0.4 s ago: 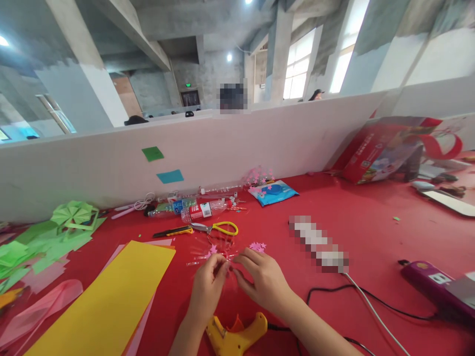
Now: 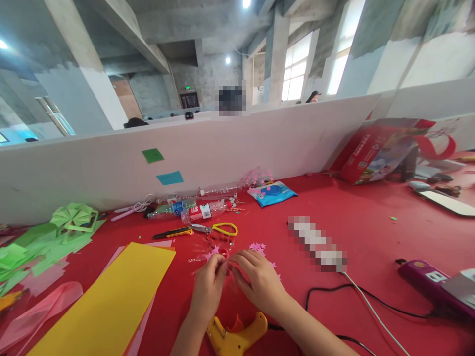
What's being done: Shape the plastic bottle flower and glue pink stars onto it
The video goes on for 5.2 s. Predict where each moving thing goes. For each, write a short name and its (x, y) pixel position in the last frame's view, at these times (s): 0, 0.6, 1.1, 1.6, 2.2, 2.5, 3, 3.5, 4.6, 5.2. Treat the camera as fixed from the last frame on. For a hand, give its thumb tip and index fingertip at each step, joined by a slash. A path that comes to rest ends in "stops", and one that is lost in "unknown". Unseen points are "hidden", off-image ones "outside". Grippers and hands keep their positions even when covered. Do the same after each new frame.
left hand: (227, 261)/(228, 269) (228, 263)/(230, 269) (229, 265)/(231, 263) (215, 257)/(214, 248) (217, 257)/(217, 256) (209, 253)/(207, 253) (195, 248)/(194, 252) (195, 247)/(194, 252) (204, 260)/(200, 258) (193, 262)/(190, 257)
right hand: (234, 267)/(227, 265) (235, 265)/(230, 264) (238, 266)/(237, 271) (240, 255)/(241, 260) (245, 260)/(242, 260) (248, 253)/(245, 256) (254, 247)/(251, 249) (249, 251)/(243, 248) (241, 256)/(236, 251) (265, 239)/(260, 239)

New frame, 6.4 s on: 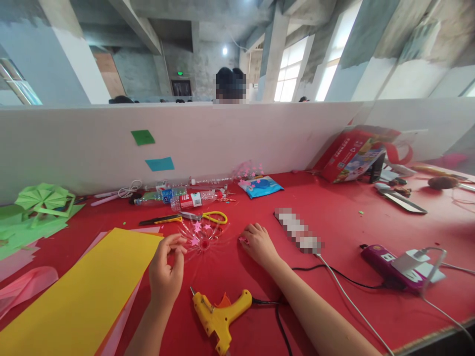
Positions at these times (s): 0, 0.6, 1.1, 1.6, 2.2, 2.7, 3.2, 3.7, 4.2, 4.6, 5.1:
yellow hot glue gun: (220, 315) (220, 315) (220, 315) (220, 315) (213, 322) (238, 258) (237, 258) (235, 264) stops
small pink star: hidden hidden (221, 270) (219, 263) (179, 242) (214, 263) (225, 266) (198, 253) stops
left hand: (178, 248)/(180, 238) (217, 273)/(223, 271) (217, 268)/(219, 282) (221, 263)/(220, 280) (175, 243)/(178, 249) (213, 264)/(214, 275) (221, 270)/(223, 279) (199, 252)/(199, 263) stops
right hand: (243, 239)/(241, 240) (235, 254)/(233, 259) (228, 266)/(223, 265) (227, 270)/(218, 270) (229, 327)/(218, 313) (231, 267)/(239, 268) (230, 263)/(236, 270) (227, 272)/(235, 280) (227, 271)/(241, 281) stops

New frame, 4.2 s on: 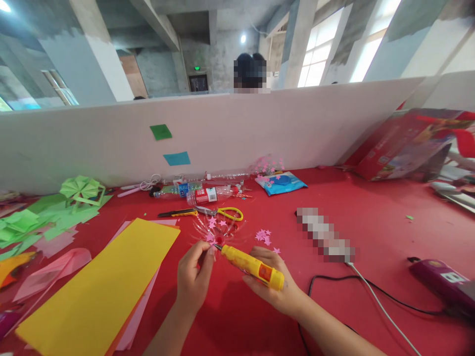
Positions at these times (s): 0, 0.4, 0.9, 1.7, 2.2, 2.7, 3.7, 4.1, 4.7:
yellow hot glue gun: (251, 266) (250, 266) (250, 267) (250, 267) (230, 317) (241, 314) stops
small pink star: (212, 249) (212, 249) (212, 249) (213, 250) (215, 246) (228, 264) (228, 232) stops
left hand: (212, 249)/(213, 260) (213, 248)/(213, 261) (212, 249)/(213, 259) (208, 258)/(214, 261) (214, 248)/(212, 259) (225, 266)/(223, 276) (215, 244)/(215, 233) (213, 244)/(216, 229) (212, 241)/(214, 229)
right hand: (242, 272)/(257, 284) (242, 273)/(257, 283) (241, 273)/(256, 282) (242, 276)/(256, 285) (248, 336)/(234, 307) (234, 264)/(231, 263) (234, 231)/(234, 236) stops

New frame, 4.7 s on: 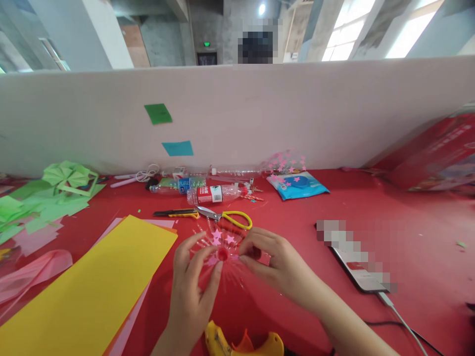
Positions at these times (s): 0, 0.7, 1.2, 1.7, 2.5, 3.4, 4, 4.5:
left hand: (215, 264)/(219, 249) (225, 255)/(229, 252) (223, 260)/(230, 257) (223, 262)/(230, 257) (225, 262)/(231, 257) (224, 264)/(231, 262) (225, 263)/(231, 262) (225, 258)/(227, 257)
right hand: (245, 256)/(244, 264) (243, 254)/(242, 259) (242, 255)/(239, 261) (239, 260)/(234, 269) (240, 260)/(237, 266) (240, 260)/(237, 263) (238, 259)/(237, 266) (236, 257)/(229, 257)

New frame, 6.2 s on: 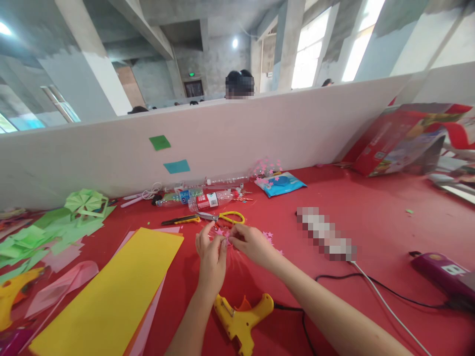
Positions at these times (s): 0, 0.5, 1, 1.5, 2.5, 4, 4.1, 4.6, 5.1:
left hand: (223, 240)/(228, 241) (219, 240)/(224, 236) (215, 238)/(218, 234) (213, 238)/(215, 228) (220, 240)/(220, 229) (213, 239)/(214, 230) (212, 238)/(213, 229) (190, 234)/(189, 228) (197, 232)/(199, 236)
right hand: (232, 239)/(230, 242) (236, 232)/(232, 235) (244, 221)/(246, 224) (237, 231)/(233, 229) (230, 234)/(234, 240) (236, 231)/(234, 233) (234, 234)/(231, 235) (233, 234)/(230, 234) (252, 218)/(247, 219)

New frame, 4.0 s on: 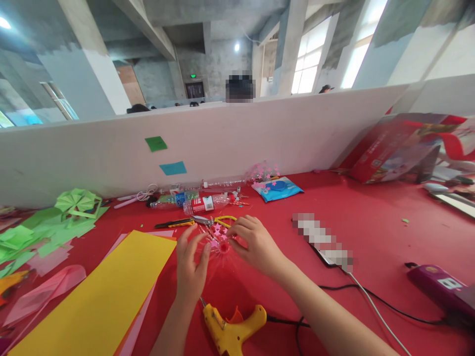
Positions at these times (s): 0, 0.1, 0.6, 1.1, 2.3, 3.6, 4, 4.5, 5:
left hand: (206, 245)/(208, 236) (205, 244)/(206, 235) (183, 239)/(182, 233) (190, 237)/(193, 241) (203, 252)/(197, 243) (215, 256)/(215, 240) stops
right hand: (230, 237)/(227, 240) (228, 241)/(225, 242) (227, 240)/(224, 240) (247, 224)/(242, 225) (223, 244)/(221, 242) (225, 243)/(220, 246) stops

